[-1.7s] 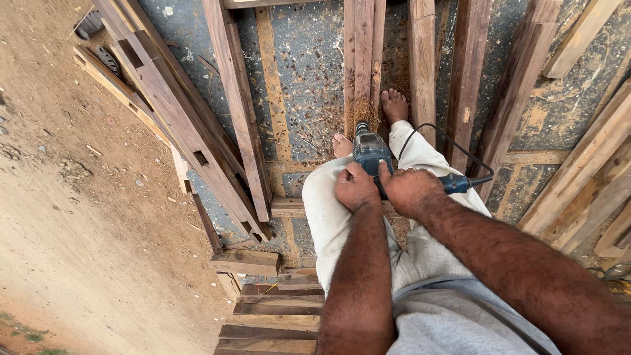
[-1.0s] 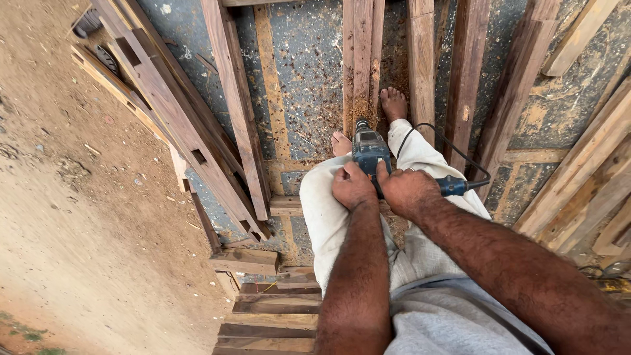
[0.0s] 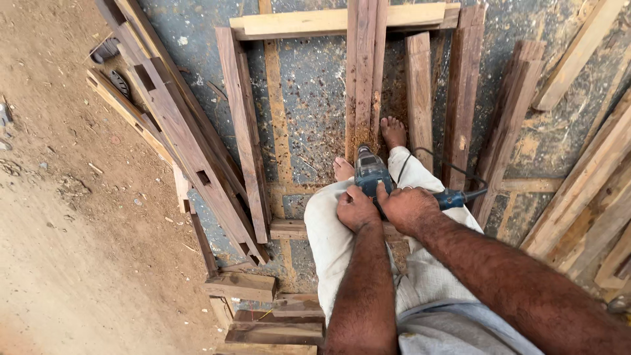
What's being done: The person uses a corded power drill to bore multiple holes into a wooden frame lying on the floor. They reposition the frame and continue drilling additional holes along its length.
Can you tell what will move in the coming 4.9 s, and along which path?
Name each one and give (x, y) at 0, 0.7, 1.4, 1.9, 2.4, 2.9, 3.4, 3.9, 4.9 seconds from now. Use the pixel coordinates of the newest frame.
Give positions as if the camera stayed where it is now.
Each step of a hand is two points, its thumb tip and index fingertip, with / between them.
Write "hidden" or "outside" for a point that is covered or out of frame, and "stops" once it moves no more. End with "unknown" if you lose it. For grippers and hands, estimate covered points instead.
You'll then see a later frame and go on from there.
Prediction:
blue corded power drill: (373, 176) (383, 202) (387, 182) (425, 181) (538, 151) (496, 183) (439, 190) (425, 178) (419, 177)
left hand: (351, 185)/(360, 189) (383, 157)/(373, 149) (377, 192)/(388, 189) (381, 213)/(384, 199) (291, 274)/(290, 269) (322, 259)/(320, 249) (417, 208)/(411, 199) (408, 167)/(423, 163) (405, 170)/(410, 170)
right hand: (400, 212)/(385, 184) (404, 204)/(401, 187) (416, 213)/(397, 185) (472, 223)/(463, 180) (539, 194)/(559, 176) (513, 224)/(526, 189) (485, 229)/(476, 183) (478, 222)/(463, 179) (464, 224)/(460, 178)

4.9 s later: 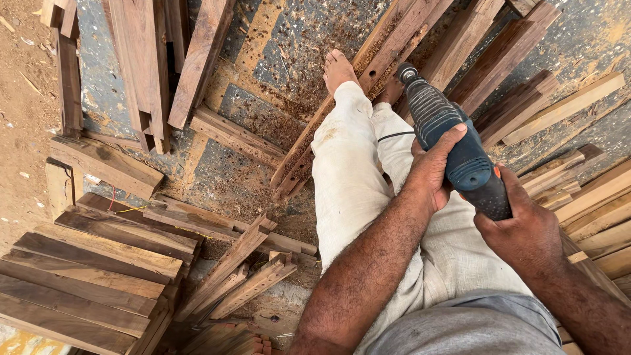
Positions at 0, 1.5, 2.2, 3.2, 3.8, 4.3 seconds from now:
blue corded power drill: (455, 144) (451, 147) (439, 119) (434, 118) (432, 117) (428, 115)
left hand: (461, 129)/(429, 132) (455, 130)/(423, 136) (451, 124)/(416, 101) (432, 135)/(431, 117) (424, 121)/(421, 113) (414, 128)/(414, 119)
right hand: (480, 213)/(503, 164) (477, 213)/(498, 164) (456, 184)/(476, 134) (436, 192)/(454, 143) (442, 184)/(453, 138) (444, 185)/(449, 139)

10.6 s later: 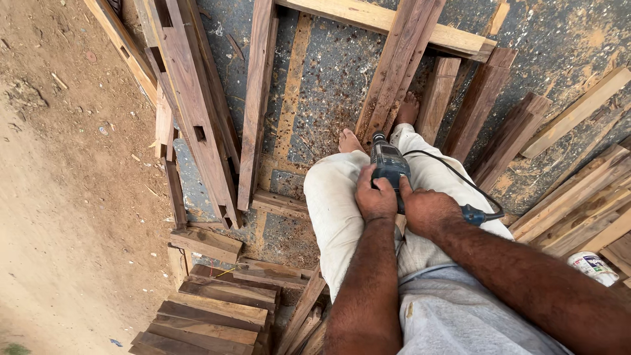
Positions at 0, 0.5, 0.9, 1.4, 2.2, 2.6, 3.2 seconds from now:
left hand: (378, 181)/(376, 168) (385, 177)/(375, 167) (380, 174)/(374, 167) (366, 172)/(373, 173) stops

